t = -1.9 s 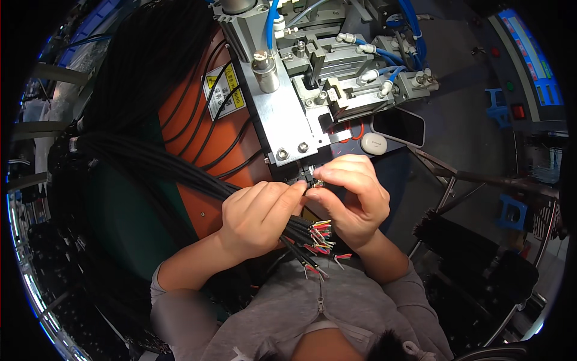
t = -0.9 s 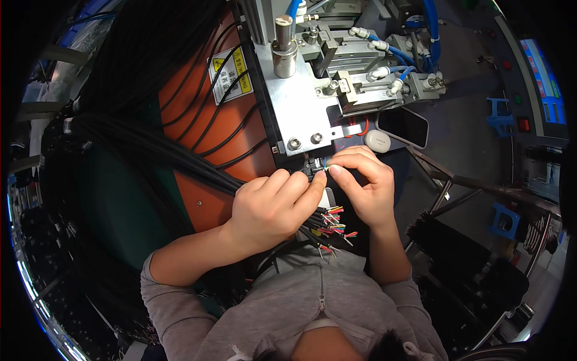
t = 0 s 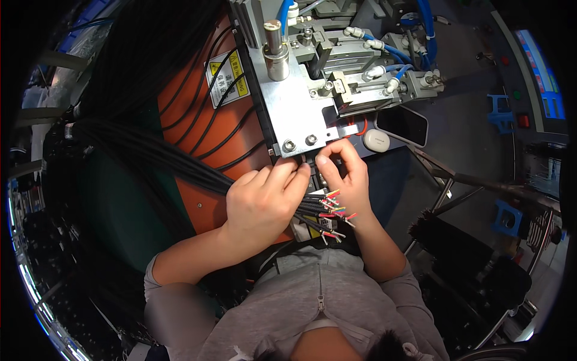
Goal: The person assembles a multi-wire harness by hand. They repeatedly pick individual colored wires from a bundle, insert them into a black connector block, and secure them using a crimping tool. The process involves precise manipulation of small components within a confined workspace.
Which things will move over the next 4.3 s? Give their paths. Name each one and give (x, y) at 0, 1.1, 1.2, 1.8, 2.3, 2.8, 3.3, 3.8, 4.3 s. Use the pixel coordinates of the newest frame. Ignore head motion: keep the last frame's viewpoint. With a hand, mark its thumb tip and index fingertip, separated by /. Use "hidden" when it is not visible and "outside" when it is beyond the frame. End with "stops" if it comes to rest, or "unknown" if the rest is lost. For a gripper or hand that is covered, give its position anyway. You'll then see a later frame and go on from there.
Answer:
left hand: (293, 183)/(299, 172) (299, 196)/(307, 173) (299, 197)/(303, 177) (301, 201)/(304, 188) (292, 187)/(313, 169) (296, 188)/(306, 169) (280, 188)/(285, 169) (305, 205)/(307, 186) (305, 195)/(303, 181)
right hand: (319, 158)/(322, 160) (307, 191)/(329, 176) (311, 180)/(327, 171) (325, 186)/(332, 181) (326, 167)/(330, 169) (319, 163)/(323, 159) (320, 202)/(316, 195) (315, 201)/(323, 192) (313, 183)/(322, 174)

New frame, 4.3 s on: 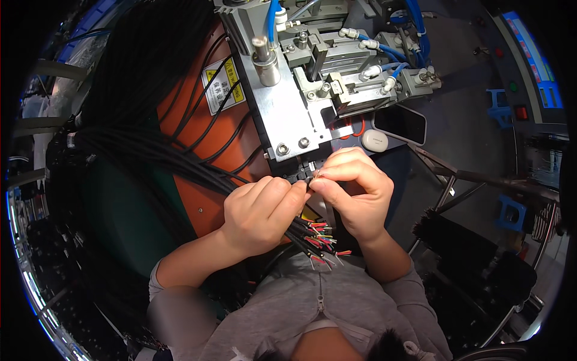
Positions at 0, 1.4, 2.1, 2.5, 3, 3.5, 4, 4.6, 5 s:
left hand: (303, 197)/(300, 183) (295, 190)/(306, 171) (283, 188)/(286, 172) (298, 203)/(304, 185) (301, 200)/(301, 181) (296, 202)/(306, 179) (292, 196)/(304, 171) (294, 186)/(302, 168) (278, 188)/(282, 174)
right hand: (310, 185)/(318, 175) (321, 164)/(325, 166) (314, 215)/(303, 207) (314, 198)/(321, 190) (314, 193)/(317, 180) (326, 183)/(332, 178) (322, 168)/(327, 169) (317, 161)/(321, 156) (323, 196)/(319, 182)

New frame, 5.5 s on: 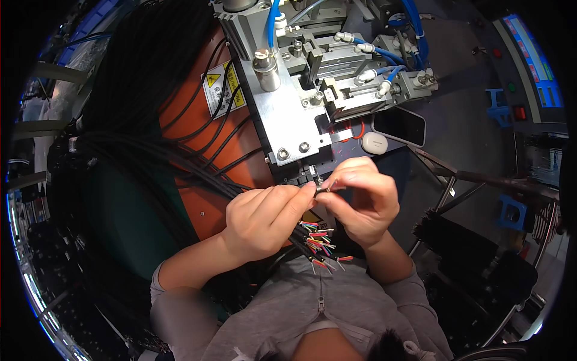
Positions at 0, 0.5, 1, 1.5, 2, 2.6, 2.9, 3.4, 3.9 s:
left hand: (310, 205)/(311, 184) (308, 199)/(304, 190) (302, 207)/(316, 183) (293, 197)/(306, 174) (286, 190)/(296, 172) (303, 212)/(314, 191) (305, 202)/(300, 187) (299, 197)/(298, 186) (293, 200)/(313, 180)
right hand: (313, 199)/(334, 176) (316, 183)/(328, 179) (331, 180)/(333, 178) (322, 169)/(326, 169) (315, 163)/(319, 164) (322, 201)/(328, 190) (313, 195)/(324, 178) (311, 183)/(322, 180) (327, 174)/(329, 170)

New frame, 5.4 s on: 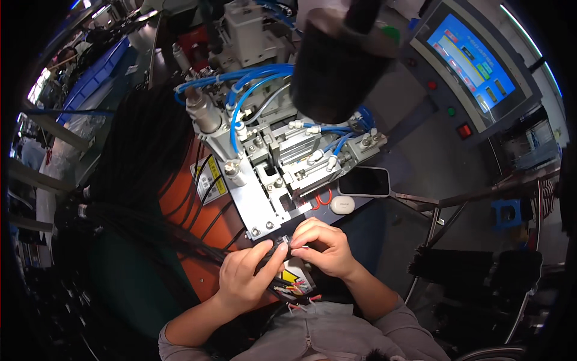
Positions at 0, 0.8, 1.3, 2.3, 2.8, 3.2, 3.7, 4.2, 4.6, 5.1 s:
bundle of black cables with colored wire ends: (182, 242) (187, 246) (189, 248) (191, 250) (193, 252) (192, 254) (192, 252) (190, 243) stops
left hand: (280, 262)/(280, 244) (276, 261)/(274, 255) (279, 266)/(277, 251) (278, 260)/(279, 253) (281, 260)/(288, 243) (277, 257)/(286, 241) (269, 260)/(269, 249) (289, 269)/(292, 253) (280, 263)/(275, 254) (276, 262)/(277, 250)
right hand: (291, 253)/(294, 245) (282, 247)/(292, 244) (289, 246)/(298, 243) (293, 247)/(301, 244) (300, 235)/(300, 232) (297, 233)/(300, 234) (292, 229)/(297, 230) (302, 257)/(307, 250) (283, 262)/(288, 246) (287, 246)/(296, 245)

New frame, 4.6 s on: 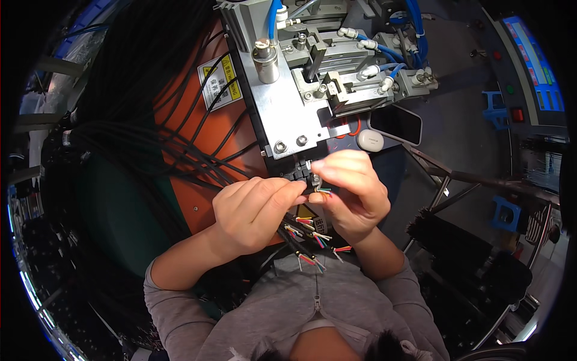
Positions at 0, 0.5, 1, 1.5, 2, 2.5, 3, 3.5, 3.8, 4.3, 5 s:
left hand: (300, 196)/(296, 183) (293, 194)/(297, 179) (290, 191)/(311, 175) (285, 190)/(304, 168) (276, 193)/(282, 177) (300, 198)/(305, 176) (299, 192)/(293, 187) (290, 200)/(307, 180) (290, 192)/(307, 170) (292, 184)/(303, 167) (283, 188)/(297, 170)
right hand: (305, 196)/(318, 176) (311, 176)/(325, 176) (323, 166)/(325, 164) (317, 163)/(322, 164) (315, 161)/(322, 159) (310, 194)/(331, 181) (310, 181)/(315, 173) (324, 179)/(328, 176) (319, 165)/(323, 165) (319, 162)/(319, 167) (313, 157)/(317, 159)

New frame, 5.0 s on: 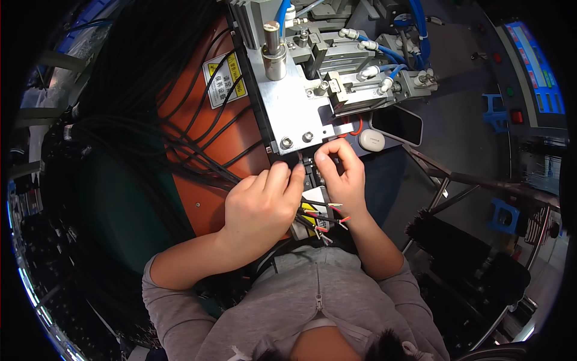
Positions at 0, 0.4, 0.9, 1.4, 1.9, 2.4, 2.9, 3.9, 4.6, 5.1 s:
left hand: (285, 185)/(300, 169) (311, 199)/(314, 168) (303, 188)/(300, 181) (294, 190)/(300, 177) (293, 189)/(310, 166) (295, 183)/(309, 164) (276, 182)/(278, 173) (295, 186)/(295, 179) (295, 188)/(306, 174) (293, 184)/(310, 167)
right hand: (315, 156)/(320, 158) (322, 191)/(331, 178) (306, 182)/(309, 174) (316, 175)/(324, 174) (321, 162)/(324, 162) (320, 158)/(320, 164) (305, 209)/(298, 197) (307, 175)/(317, 167) (325, 179)/(329, 178) (321, 164)/(325, 164)

